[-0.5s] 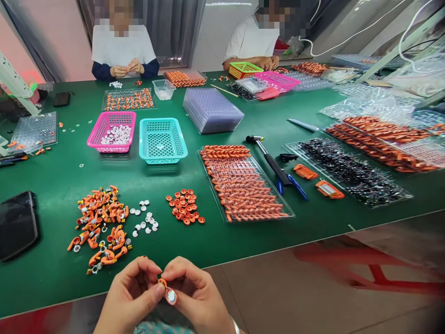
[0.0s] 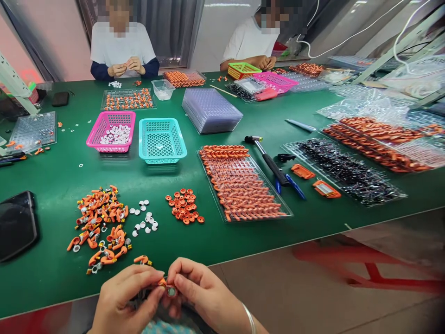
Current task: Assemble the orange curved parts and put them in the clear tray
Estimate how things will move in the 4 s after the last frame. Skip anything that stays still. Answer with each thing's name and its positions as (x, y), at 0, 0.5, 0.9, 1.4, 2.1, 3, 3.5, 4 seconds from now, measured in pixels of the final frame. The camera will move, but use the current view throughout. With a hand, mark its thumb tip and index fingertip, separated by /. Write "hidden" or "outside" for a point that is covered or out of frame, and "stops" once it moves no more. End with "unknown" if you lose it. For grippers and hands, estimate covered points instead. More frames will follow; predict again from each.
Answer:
orange curved part with round cap: (165, 286) (163, 278) (166, 280) (165, 282) (163, 291) (165, 300) stops
left hand: (157, 288)/(166, 280) (153, 281)/(164, 277) (153, 290)/(166, 281) (157, 290)/(167, 283) (165, 294)/(165, 320) (168, 309)/(162, 326) unknown
right hand: (173, 278)/(170, 286) (166, 291)/(163, 283) (166, 289)/(169, 281) (168, 288)/(168, 285) (169, 296)/(165, 297) (173, 310)/(167, 307) (182, 315)/(174, 308) (172, 316)/(168, 306)

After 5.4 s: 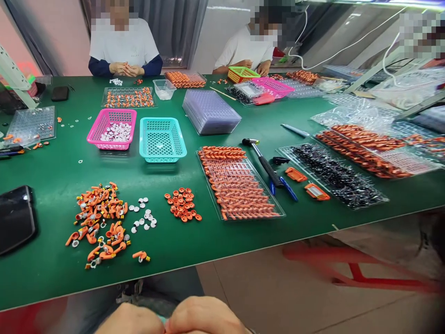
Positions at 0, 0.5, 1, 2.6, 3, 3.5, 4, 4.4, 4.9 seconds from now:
orange curved part with round cap: hidden hidden (162, 289) (244, 154) hidden hidden hidden hidden hidden
orange curved part with yellow tip: (140, 255) (140, 255) (140, 255) (140, 255) (139, 259) (146, 272) (151, 275) (158, 273) (147, 272)

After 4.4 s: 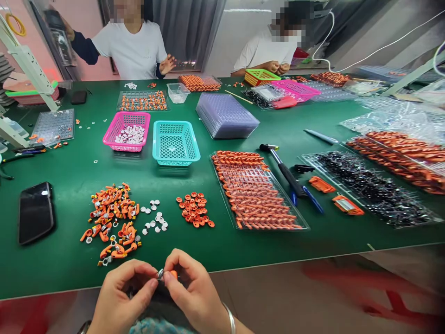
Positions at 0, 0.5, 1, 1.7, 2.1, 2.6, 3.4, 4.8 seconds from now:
orange curved part with yellow tip: (170, 275) (159, 273) (159, 276) (180, 266) (176, 265) (175, 274) stops
left hand: (157, 281)/(158, 282) (152, 273)/(156, 276) (149, 271)/(155, 280) (146, 232)/(149, 233) (145, 227)/(150, 230) (154, 250)/(161, 250) (166, 273)/(165, 268) (163, 277)/(153, 263)
right hand: (163, 274)/(168, 281) (160, 267)/(161, 276) (158, 267)/(161, 278) (180, 259)/(182, 266) (175, 259)/(177, 266) (169, 273)/(170, 279) (167, 271)/(172, 282) (167, 272)/(167, 279)

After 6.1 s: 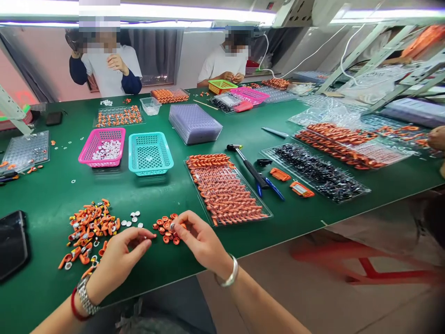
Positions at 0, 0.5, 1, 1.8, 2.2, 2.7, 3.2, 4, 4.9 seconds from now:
orange curved part with yellow tip: (177, 227) (162, 283) (161, 287) (160, 291) (162, 289) (161, 293) (151, 298) (153, 302) (155, 305)
small white disc: (172, 227) (151, 285) (149, 286) hidden hidden hidden hidden hidden hidden
round orange cap: (154, 236) (146, 288) (146, 289) (146, 292) (149, 301) (148, 301) (147, 300) hidden hidden
left hand: (150, 241)/(156, 240) (154, 295)/(150, 287) (150, 289)/(151, 287) (146, 292)/(149, 294) (154, 298)/(153, 299) (160, 310)/(151, 305) (157, 309)/(150, 297) (158, 309)/(154, 288) (146, 317)/(154, 310)
right hand: (174, 226)/(175, 232) (153, 283)/(158, 291) (155, 284)/(156, 294) (151, 293)/(157, 299) (153, 302)/(154, 301) (151, 296)/(157, 302) (149, 297)/(148, 297) (158, 309)/(157, 289) (159, 314)/(158, 301)

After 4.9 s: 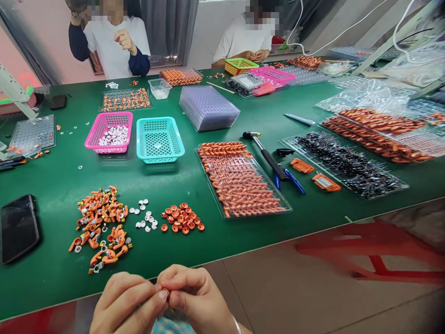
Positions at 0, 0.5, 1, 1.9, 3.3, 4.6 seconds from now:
orange curved part with yellow tip: (165, 292) (165, 291) (163, 289) (169, 302) (159, 284) (162, 284)
round orange cap: hidden hidden hidden hidden (151, 272) (173, 289)
left hand: (156, 303)/(164, 297) (152, 301)/(162, 295) (152, 297)/(163, 293) (169, 297)/(162, 294) (156, 289)/(148, 271) (159, 289)/(155, 291)
right hand: (170, 302)/(168, 289) (171, 298)/(165, 286) (168, 299)/(168, 287) (167, 308)/(167, 298) (163, 290)/(166, 277) (166, 290)/(162, 286)

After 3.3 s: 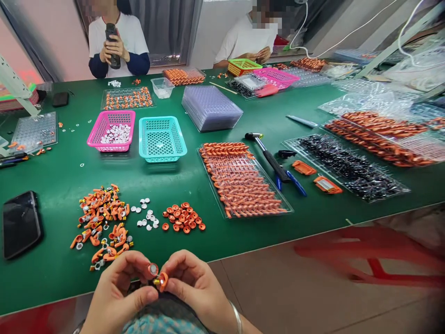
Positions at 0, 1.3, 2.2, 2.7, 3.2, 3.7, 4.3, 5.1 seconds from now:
round orange cap: (153, 269) (174, 287) (170, 301) (169, 293) (168, 285) (166, 277) (167, 280) (166, 282)
left hand: (158, 286)/(150, 269) (160, 286)/(157, 289) (163, 287)/(166, 287) (155, 282)/(162, 277) (154, 278)/(163, 277) (159, 286)/(165, 277) (164, 290)/(167, 292) (163, 290)/(168, 298)
right hand: (164, 287)/(167, 275) (168, 287)/(164, 283) (163, 290)/(159, 291) (170, 295)/(165, 291) (168, 287)/(163, 284) (169, 283)/(164, 276) (174, 285)/(166, 280) (170, 286)/(160, 283)

